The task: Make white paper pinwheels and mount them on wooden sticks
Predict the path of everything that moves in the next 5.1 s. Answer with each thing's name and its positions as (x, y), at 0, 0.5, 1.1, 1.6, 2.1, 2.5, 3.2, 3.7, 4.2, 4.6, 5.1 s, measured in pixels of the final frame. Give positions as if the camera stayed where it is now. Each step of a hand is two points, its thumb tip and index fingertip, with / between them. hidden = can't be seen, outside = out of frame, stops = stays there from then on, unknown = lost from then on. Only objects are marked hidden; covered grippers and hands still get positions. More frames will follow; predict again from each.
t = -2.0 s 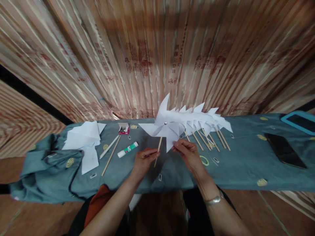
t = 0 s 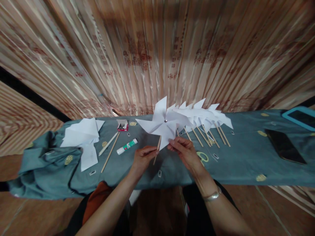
white paper pinwheel on a wooden stick: (165, 121) (165, 121) (171, 129) (167, 126) (165, 125) (167, 126) (169, 129) (164, 125) (163, 124) (166, 124) (163, 122)
left hand: (159, 151)/(159, 149) (158, 151)/(158, 148) (159, 158)/(159, 155) (157, 156)/(158, 153) (157, 154)/(157, 151) (157, 155)/(158, 153) (158, 159)/(158, 156) (156, 155)/(156, 152) stops
right hand: (170, 141)/(171, 145) (168, 146)/(166, 149) (190, 135)/(186, 134) (181, 140)/(182, 141) (169, 145)/(170, 148) (160, 150)/(160, 152) (186, 133)/(185, 129) (178, 138)/(178, 139) (173, 142)/(174, 144) (166, 146)/(166, 146) (188, 136)/(186, 140)

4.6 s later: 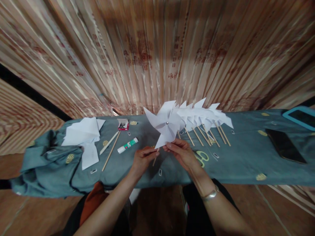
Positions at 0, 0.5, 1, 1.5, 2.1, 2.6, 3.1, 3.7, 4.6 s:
left hand: (159, 153)/(160, 150) (157, 152)/(157, 150) (159, 156)/(159, 153) (159, 153)/(159, 150) (162, 154)/(162, 153) (159, 156)/(159, 153) (159, 157)/(159, 154) (161, 155)/(162, 152) (156, 160)/(157, 156)
right hand: (167, 144)/(166, 144) (188, 135)/(187, 139) (184, 136)/(185, 140) (176, 142)/(178, 145) (162, 148)/(161, 151) (192, 131)/(190, 132) (183, 137)/(181, 138) (171, 145)/(170, 146) (202, 135)/(198, 133)

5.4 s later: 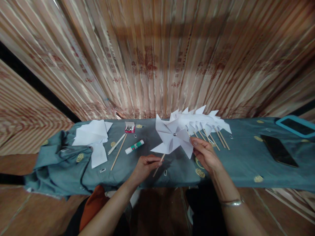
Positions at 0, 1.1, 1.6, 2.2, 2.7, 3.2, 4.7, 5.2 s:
white paper pinwheel on a wooden stick: (174, 135) (170, 129) (173, 130) (177, 135) (175, 132) (174, 131) (178, 134) (178, 132)
left hand: (162, 164)/(163, 161) (163, 159)/(163, 157) (164, 160)/(164, 157) (166, 164)/(166, 162) (166, 161)/(166, 159) (166, 159)/(166, 157) (168, 163)/(167, 160) (169, 161)/(169, 158)
right hand: (192, 142)/(188, 140) (178, 145)/(176, 146) (171, 148)/(170, 151) (196, 136)/(193, 134) (190, 141)/(188, 140) (181, 144)/(179, 144) (191, 142)/(188, 143) (182, 145)/(181, 148)

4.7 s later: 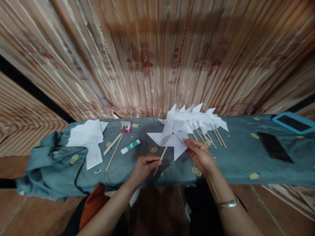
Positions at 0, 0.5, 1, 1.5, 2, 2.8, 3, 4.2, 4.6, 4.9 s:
white paper pinwheel on a wooden stick: (173, 133) (173, 132) (165, 128) (174, 136) (173, 134) (172, 132) (172, 132) (171, 133) (170, 131) (167, 129)
right hand: (186, 142)/(184, 142) (176, 144)/(176, 148) (184, 144)/(181, 148) (190, 139)/(187, 138) (185, 142)/(184, 142) (178, 144)/(177, 145) (176, 145)/(175, 146) (190, 140)/(189, 140) (185, 143)/(186, 143) (179, 145)/(181, 148)

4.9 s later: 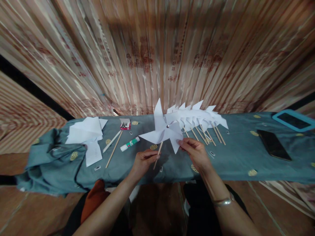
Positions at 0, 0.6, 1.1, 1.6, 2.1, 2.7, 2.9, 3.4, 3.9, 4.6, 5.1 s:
white paper pinwheel on a wooden stick: (167, 127) (167, 126) (165, 125) (168, 130) (165, 128) (162, 125) (163, 125) (165, 126) (159, 124) (163, 130) (160, 127)
left hand: (160, 156)/(160, 153) (161, 156)/(161, 153) (160, 155)/(161, 150) (159, 161)/(159, 158) (157, 160)/(158, 157) (156, 155)/(157, 153) (157, 155)/(157, 153) (157, 155)/(159, 152) (154, 155)/(154, 152) (155, 159)/(156, 157) (154, 156)/(155, 153)
right hand: (178, 142)/(180, 145) (167, 147)/(168, 149) (164, 147)/(164, 149) (186, 136)/(186, 133) (178, 139)/(179, 141) (168, 143)/(170, 145) (163, 144)/(165, 146) (158, 146)/(159, 151) (185, 134)/(184, 139) (180, 137)/(181, 137) (173, 140)/(175, 141)

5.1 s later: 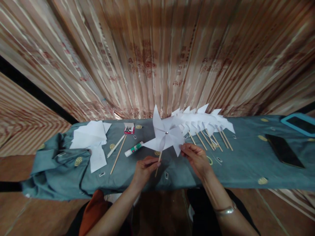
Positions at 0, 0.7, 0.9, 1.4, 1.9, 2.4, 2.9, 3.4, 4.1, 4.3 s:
white paper pinwheel on a wooden stick: (167, 133) (167, 131) (169, 131) (169, 130) (163, 125) (168, 113) (172, 123) stops
left hand: (161, 163)/(161, 160) (164, 162)/(164, 159) (166, 162)/(165, 160) (167, 161)/(167, 158) (168, 157)/(167, 153) (165, 157)/(162, 148) (160, 161)/(158, 152) (156, 166)/(156, 158) (144, 180)/(154, 178) (140, 184)/(150, 178)
right hand: (182, 147)/(182, 148) (173, 152)/(175, 155) (171, 154)/(171, 155) (166, 154)/(168, 159) (164, 151)/(163, 151) (171, 135)/(170, 137) (176, 138)/(176, 140) (175, 138)/(177, 138) (111, 145)/(112, 148) (98, 145)/(98, 144)

